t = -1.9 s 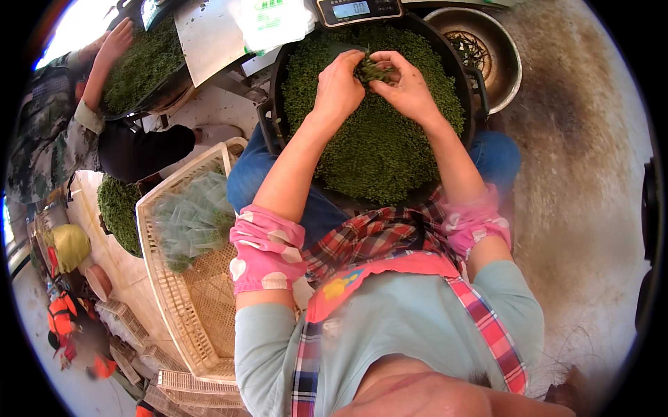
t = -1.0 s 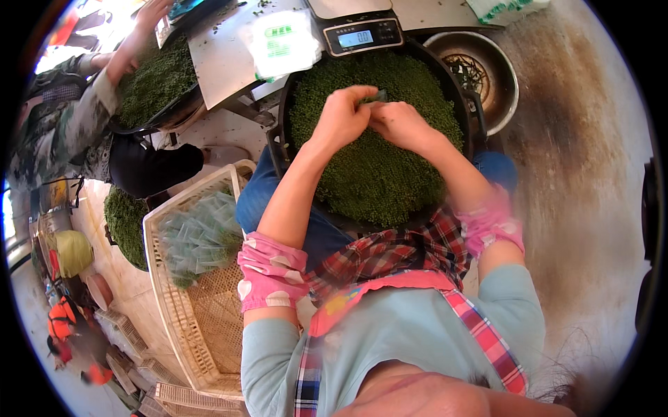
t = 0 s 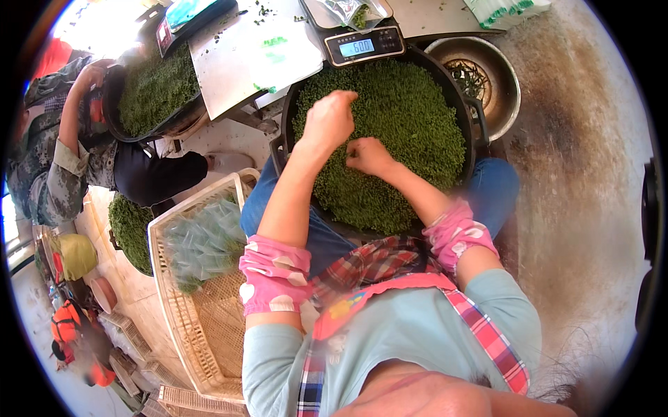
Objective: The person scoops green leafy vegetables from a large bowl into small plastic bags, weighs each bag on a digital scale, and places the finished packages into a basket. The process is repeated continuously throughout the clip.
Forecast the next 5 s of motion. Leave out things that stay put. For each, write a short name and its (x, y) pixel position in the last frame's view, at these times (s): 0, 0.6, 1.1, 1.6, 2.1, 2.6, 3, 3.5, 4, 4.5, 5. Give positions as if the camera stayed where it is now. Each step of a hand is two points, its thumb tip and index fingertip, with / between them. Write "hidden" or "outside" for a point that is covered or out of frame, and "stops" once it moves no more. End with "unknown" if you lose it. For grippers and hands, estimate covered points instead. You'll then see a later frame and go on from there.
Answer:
small clear plastic bag: (349, 11) (349, 11) (349, 11) (349, 11) (349, 11) (349, 11) (340, 20) (361, 80) (345, 103) (234, 201) (245, 234)
left hand: (345, 105)/(354, 92) (359, 113)/(362, 105) (353, 106)/(353, 99) (359, 99)/(356, 92) (361, 101)/(361, 88) (353, 112)/(356, 96) (348, 76)/(328, 43) (371, 102)/(354, 85) (354, 120)/(341, 99) (248, 210)/(228, 188) (251, 246)/(235, 235)
right hand: (350, 160)/(353, 153) (367, 114)/(368, 112) (384, 93)/(381, 96) (378, 46)/(379, 32) (368, 97)/(368, 100) (371, 71)/(374, 57) (364, 23)/(359, 16) (384, 95)/(365, 91) (366, 122)/(344, 114) (245, 211)/(235, 210) (232, 238)/(223, 235)

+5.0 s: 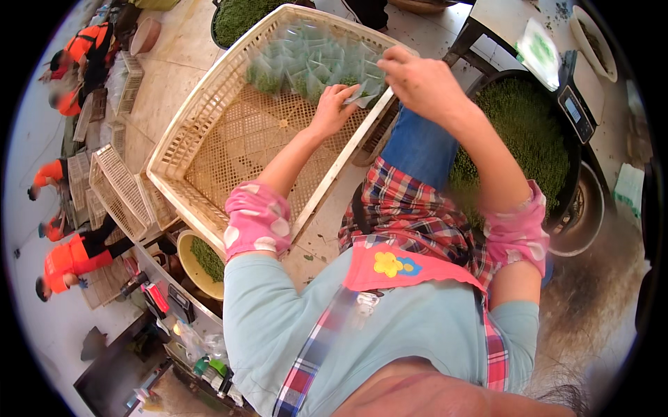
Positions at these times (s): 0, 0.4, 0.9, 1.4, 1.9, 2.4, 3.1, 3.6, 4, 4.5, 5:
small clear plastic bag: (360, 93) (345, 98) (345, 98) hidden hidden hidden hidden hidden hidden hidden hidden
small clear plastic bag: hidden hidden hidden hidden (529, 46) (527, 145) (534, 112) (534, 123) (532, 119) (529, 113) (525, 107)
handful of green sprigs: hidden hidden hidden hidden hidden hidden hidden (525, 172) (556, 141) (539, 144) (538, 141)
left hand: (357, 104)/(357, 83) (333, 109)/(324, 119) (341, 120)/(331, 112) (514, 51)/(529, 43) (512, 35)/(512, 34) (527, 127)/(530, 127) (523, 108)/(521, 102) (525, 118)/(538, 120) (526, 134)/(531, 131) (524, 133)/(535, 125) (524, 131)/(537, 127)
right hand: (395, 77)/(390, 67) (509, 115)/(512, 107) (479, 150)/(490, 141) (466, 149)/(480, 141) (464, 148)/(480, 138) (554, 148)/(541, 152) (484, 155)/(501, 147) (517, 162)/(526, 160) (574, 151)/(558, 140) (531, 149)/(543, 138) (532, 139)/(543, 138)

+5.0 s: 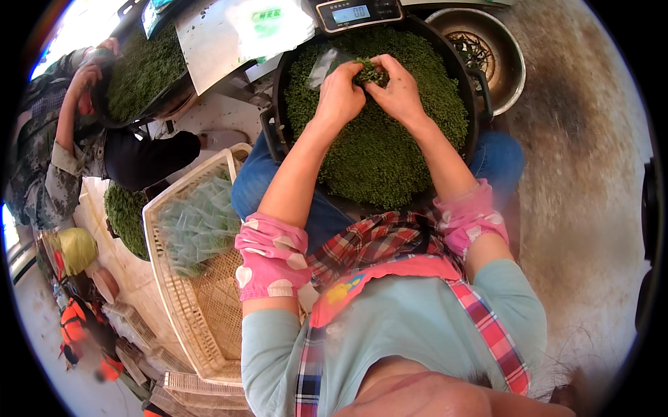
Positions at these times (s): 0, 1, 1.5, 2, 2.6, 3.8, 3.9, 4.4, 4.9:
small clear plastic bag: (328, 67) (336, 64) (331, 70) (359, 78) hidden hidden hidden (380, 81) (393, 10)
left hand: (350, 85)/(356, 63) (352, 85)/(359, 59) (353, 89)/(363, 67) (361, 88)/(370, 60) (359, 87)/(366, 60) (371, 92)/(369, 85) (375, 89)/(369, 79) (371, 86)/(380, 71) (343, 46)/(347, 39)
right hand: (364, 82)/(371, 64) (360, 73)/(373, 63) (350, 83)/(363, 66) (354, 76)/(367, 67) (372, 88)/(373, 83) (430, 42)/(425, 36) (428, 46)/(422, 39) (368, 85)/(370, 62) (407, 13)/outside

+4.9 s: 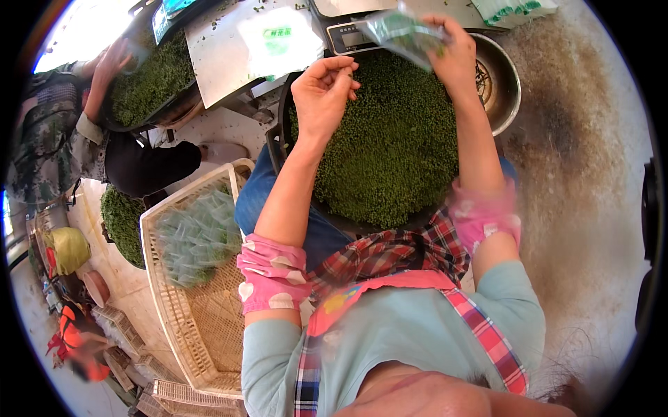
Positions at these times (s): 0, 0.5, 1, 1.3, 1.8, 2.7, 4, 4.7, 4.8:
small clear plastic bag: (404, 36) (369, 13) stops
left hand: (354, 69)/(358, 62) (371, 92)/(371, 77) (368, 107)/(371, 89) (361, 93)/(361, 83) (367, 103)/(365, 77) (356, 111)/(363, 97) (363, 102)/(365, 97) (365, 95)/(362, 91) (365, 96)/(362, 92)
right hand: (415, 39)/(419, 20) (377, 113)/(381, 104) (378, 103)/(377, 103) (377, 93)/(374, 90) (393, 46)/(396, 33) (354, 157)/(354, 148) (387, 14)/outside (370, 103)/(369, 96) (370, 103)/(370, 97)

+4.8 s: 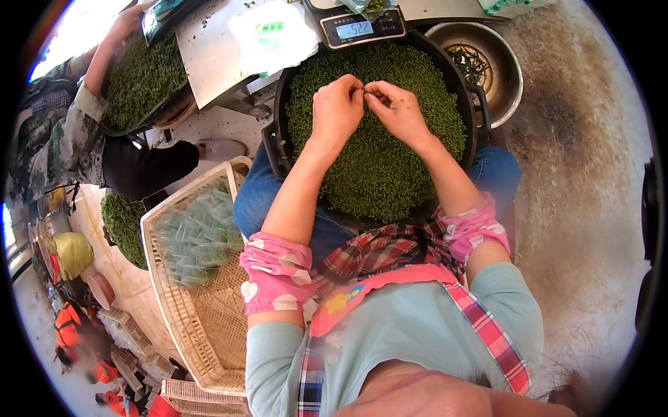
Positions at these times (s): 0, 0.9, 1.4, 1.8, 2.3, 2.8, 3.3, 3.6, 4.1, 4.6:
small clear plastic bag: (364, 6) (364, 6) (364, 6) (364, 6) (360, 3) (350, 56) (363, 92) (354, 99) (220, 202) (236, 217)
left hand: (360, 90)/(358, 86) (354, 91)/(352, 88) (364, 91)/(361, 80) (362, 106)/(365, 98) (362, 113)/(362, 91) (359, 77)/(340, 59) (376, 109)/(362, 90) (366, 113)/(352, 97) (242, 180)/(227, 165) (254, 218)/(249, 218)
right hand: (366, 97)/(366, 90) (382, 15)/(379, 2) (370, 98)/(366, 92) (369, 113)/(368, 110) (369, 18)/(371, 6) (375, 71)/(367, 53) (380, 101)/(368, 91) (372, 110)/(360, 106) (239, 182)/(222, 173) (262, 169)/(249, 160)

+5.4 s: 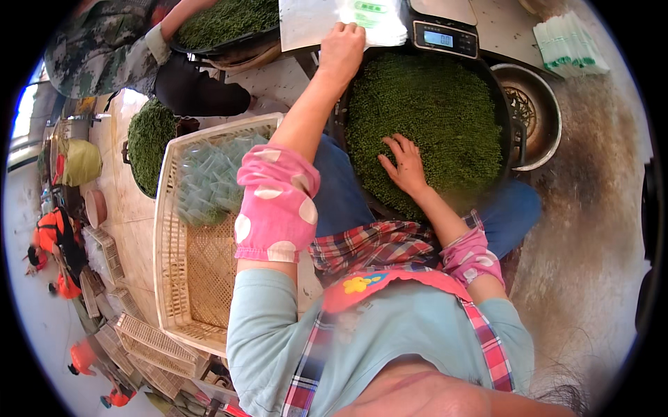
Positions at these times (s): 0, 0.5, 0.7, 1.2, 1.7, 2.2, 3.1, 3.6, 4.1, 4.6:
small clear plastic bag: (371, 19) (437, 104) (420, 82) (424, 79) (426, 91) hidden hidden hidden (431, 86) (437, 95)
handful of green sprigs: hidden hidden hidden hidden (446, 132) (430, 83) (446, 91) (444, 93) (429, 95) hidden
left hand: (355, 40)/(358, 30) (424, 98)/(432, 95) (400, 77)/(402, 76) (410, 78)/(413, 66) (415, 89)/(421, 86) (423, 95)/(422, 85) (421, 98)/(433, 80) (418, 91)/(430, 73) (422, 99)/(431, 77) (429, 99)/(440, 80)
right hand: (383, 156)/(386, 139) (454, 78)/(434, 81) (463, 98)/(455, 105) (368, 161)/(372, 137) (440, 124)/(443, 122) (447, 77)/(438, 78) (432, 92)/(444, 81) (440, 90)/(450, 76) (440, 105)/(438, 91) (430, 117)/(425, 107)

